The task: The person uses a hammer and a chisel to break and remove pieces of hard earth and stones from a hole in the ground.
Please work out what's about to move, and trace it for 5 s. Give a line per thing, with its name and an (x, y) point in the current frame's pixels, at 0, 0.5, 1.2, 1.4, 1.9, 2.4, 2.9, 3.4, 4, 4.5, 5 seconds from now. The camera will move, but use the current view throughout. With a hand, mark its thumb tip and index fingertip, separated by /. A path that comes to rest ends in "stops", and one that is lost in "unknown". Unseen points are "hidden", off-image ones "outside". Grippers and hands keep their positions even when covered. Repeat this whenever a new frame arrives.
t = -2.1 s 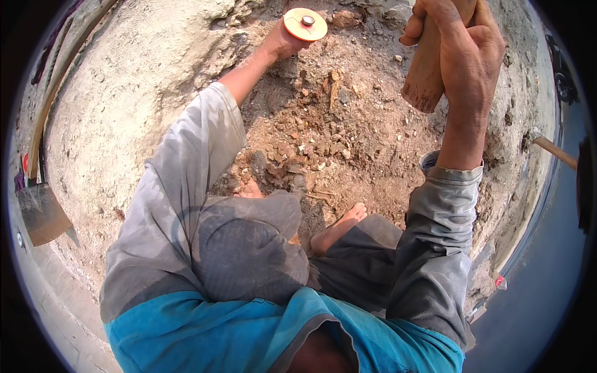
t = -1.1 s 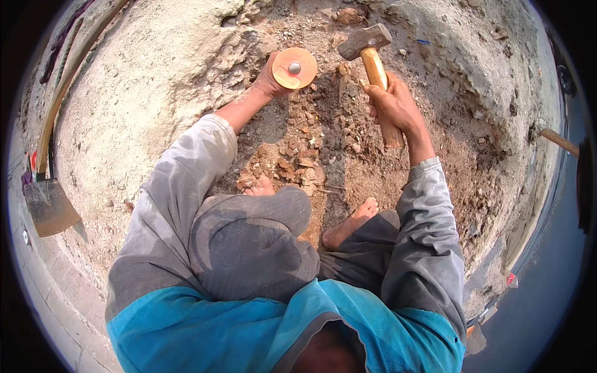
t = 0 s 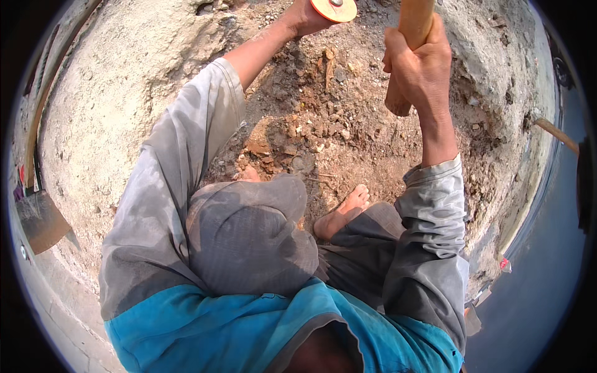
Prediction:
short sledgehammer with wooden handle: (415, 28) (393, 37) (367, 48) (419, 31) (374, 55) (374, 83) (375, 82) (395, 28) (360, 53) (383, 100) (376, 97)
chisel with orange grip and round hand guard: (327, 12) (331, 15) (317, 21) (312, 22) (311, 23) (313, 173) (311, 23) (319, 18) (308, 39) (322, 131) outside
left hand: (341, 21)/(343, 2) (345, 23)/(349, 5) (337, 32)/(338, 13) (321, 35)/(321, 14) (325, 33)/(318, 15) (316, 177)/(328, 162) (327, 32)/(327, 18) (331, 30)/(329, 20) (330, 49)/(325, 31) (327, 147)/(330, 124) outside

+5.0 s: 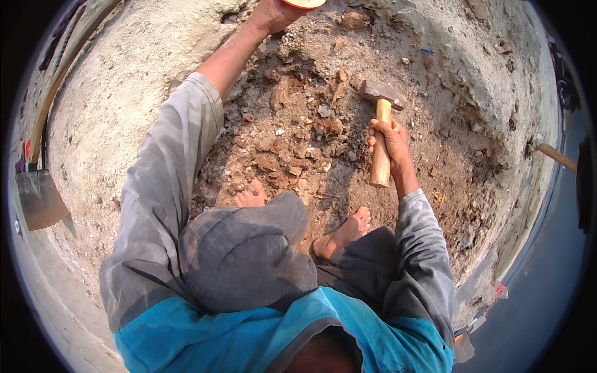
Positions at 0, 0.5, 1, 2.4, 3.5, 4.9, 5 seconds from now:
short sledgehammer with wooden handle: (383, 119) (422, 7) outside (365, 108) (400, 8) (367, 113) (372, 115)
chisel with orange grip and round hand guard: (298, 5) (307, 4) (314, 9) (318, 57) (293, 15) (273, 60) (287, 94)
left hand: (312, 8)/outside (317, 7)/outside (321, 9)/outside (331, 74)/(330, 48) (312, 14)/(305, 7) (293, 76)/(287, 56) (303, 107)/(303, 77)
right hand: (375, 117)/(377, 117) outside unknown

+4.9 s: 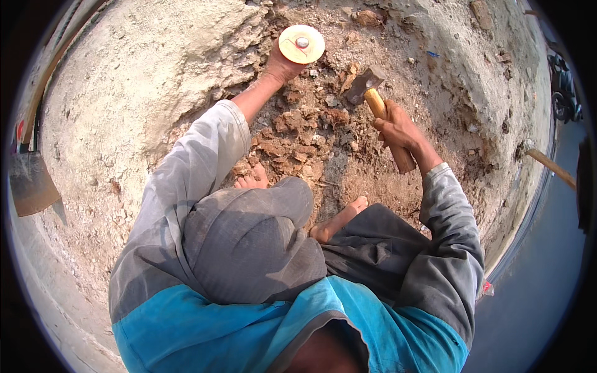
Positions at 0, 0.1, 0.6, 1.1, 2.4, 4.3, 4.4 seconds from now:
short sledgehammer with wooden handle: (380, 110) (384, 112) (389, 105) (394, 116) (412, 153) (497, 79) (480, 79)
chisel with orange grip and round hand guard: (298, 48) (307, 82) (329, 97) (325, 101) (405, 68) (396, 63) (395, 62)
left hand: (315, 66)/(313, 47) (321, 97)/(324, 69) (343, 110)/(340, 89) (333, 129)/(340, 94) (414, 73)/(407, 61) (402, 67)/(394, 52) (402, 67)/(394, 51)
right hand: (376, 122)/(378, 112) (380, 125)/(383, 114) (385, 120)/(393, 109) (383, 122)/(387, 120) (400, 165)/(404, 159) (477, 69)/(477, 62) (454, 73)/(455, 67)

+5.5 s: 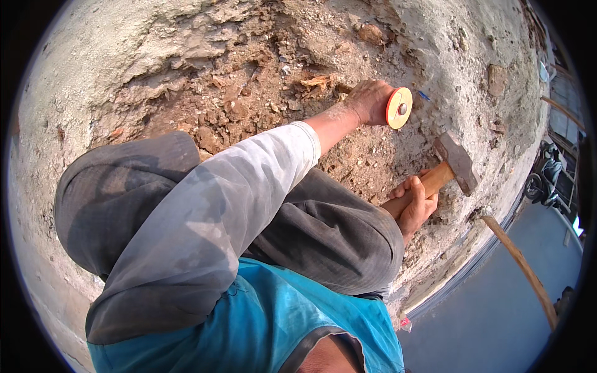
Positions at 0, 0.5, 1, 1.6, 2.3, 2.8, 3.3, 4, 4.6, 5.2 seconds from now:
short sledgehammer with wooden handle: (437, 177) (426, 161) (413, 152) (420, 157) (477, 191) (372, 156) (371, 166) (359, 156) stops
chisel with orange grip and round hand guard: (390, 105) (386, 102) (378, 101) (368, 98) (365, 100) (355, 106) (363, 142) (322, 73) (270, 45) (298, 62)
left hand: (395, 116)/(391, 104) (394, 108)/(391, 96) (386, 106)/(387, 93) (376, 106)/(379, 86) (369, 106)/(374, 86) (356, 127)/(359, 112) (368, 150)/(375, 136) (339, 88)/(334, 75) (298, 28)/(297, 29) (324, 32)/(326, 37)
right hand: (419, 178)/(426, 173) (414, 168)/(417, 163) (399, 157)/(402, 153) (407, 164)/(412, 159) (466, 180)/(468, 173) (359, 164)/(360, 164) (356, 162)/(355, 163) (351, 157)/(358, 162) (316, 83)/(313, 96) (278, 100)/(276, 94)

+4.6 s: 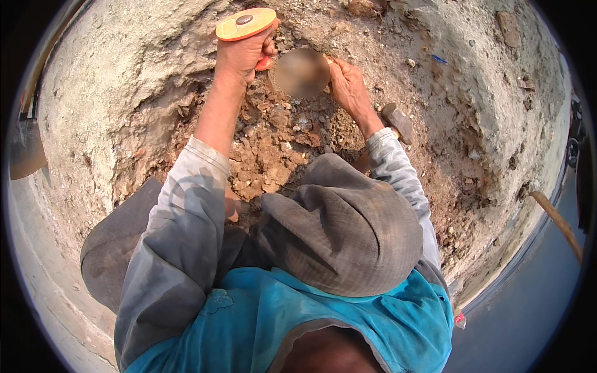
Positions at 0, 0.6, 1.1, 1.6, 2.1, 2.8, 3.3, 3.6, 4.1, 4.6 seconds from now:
short sledgehammer with wooden handle: (384, 136) (384, 136) (384, 136) (389, 141) (397, 159) (437, 157) (427, 150) (538, 214) (512, 191) (465, 174)
chisel with orange grip and round hand guard: (256, 45) (285, 52) (284, 31) (346, 104) (396, 135) (399, 109) (390, 105) (394, 107) (381, 106) (376, 103)
left hand: (276, 21)/(278, 22) (298, 16)/(305, 20) (314, 14)/(302, 9) (355, 116)/(351, 99) (408, 143)/(412, 128) (412, 116)/(408, 99) (404, 117)/(403, 99) (404, 110)/(405, 92) (394, 110)/(394, 92) (382, 107)/(383, 85)
right hand: (318, 70)/(320, 85) (278, 94)/(280, 90) (294, 165)/(293, 145) (369, 150)/(380, 146) (385, 162)/(386, 157) (420, 166)/(427, 161) (414, 161)/(421, 159) (538, 203)/(538, 194) (506, 188)/(505, 184) (445, 174)/(452, 169)

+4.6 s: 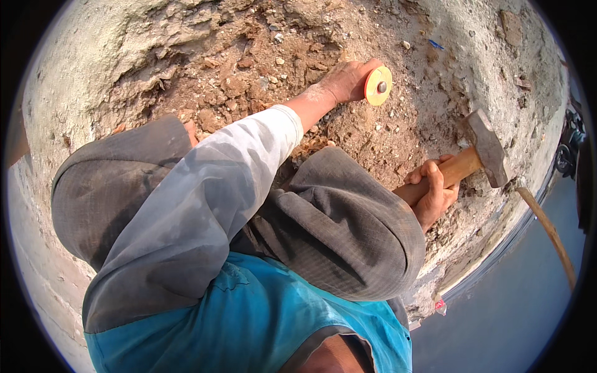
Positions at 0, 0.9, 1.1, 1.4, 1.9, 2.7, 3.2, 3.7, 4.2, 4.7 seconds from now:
short sledgehammer with wooden handle: (459, 166) (384, 149) (382, 151) (382, 151) (425, 152) (493, 158) (452, 128) (361, 133) stops
chisel with orange grip and round hand guard: (369, 84) (356, 152) (349, 106) (324, 135) (369, 59) (361, 67) (357, 62) (324, 133) (344, 96) (322, 88)
left hand: (375, 88)/(379, 67) (363, 163)/(370, 145) (354, 124)/(362, 109) (330, 145)/(328, 131) (375, 67)/(370, 54) (367, 74)/(370, 56) (361, 69)/(369, 51) (329, 144)/(335, 128) (342, 102)/(346, 89) (323, 100)/(323, 88)
right hand: (437, 163)/(445, 159) (372, 157)/(371, 157) (373, 154)/(371, 153) (372, 153)/(371, 147) (414, 150)/(416, 145) (486, 141)/(486, 134) (437, 117)/(437, 115) (348, 147)/(352, 134) (346, 146)/(349, 134) (343, 144)/(346, 136)

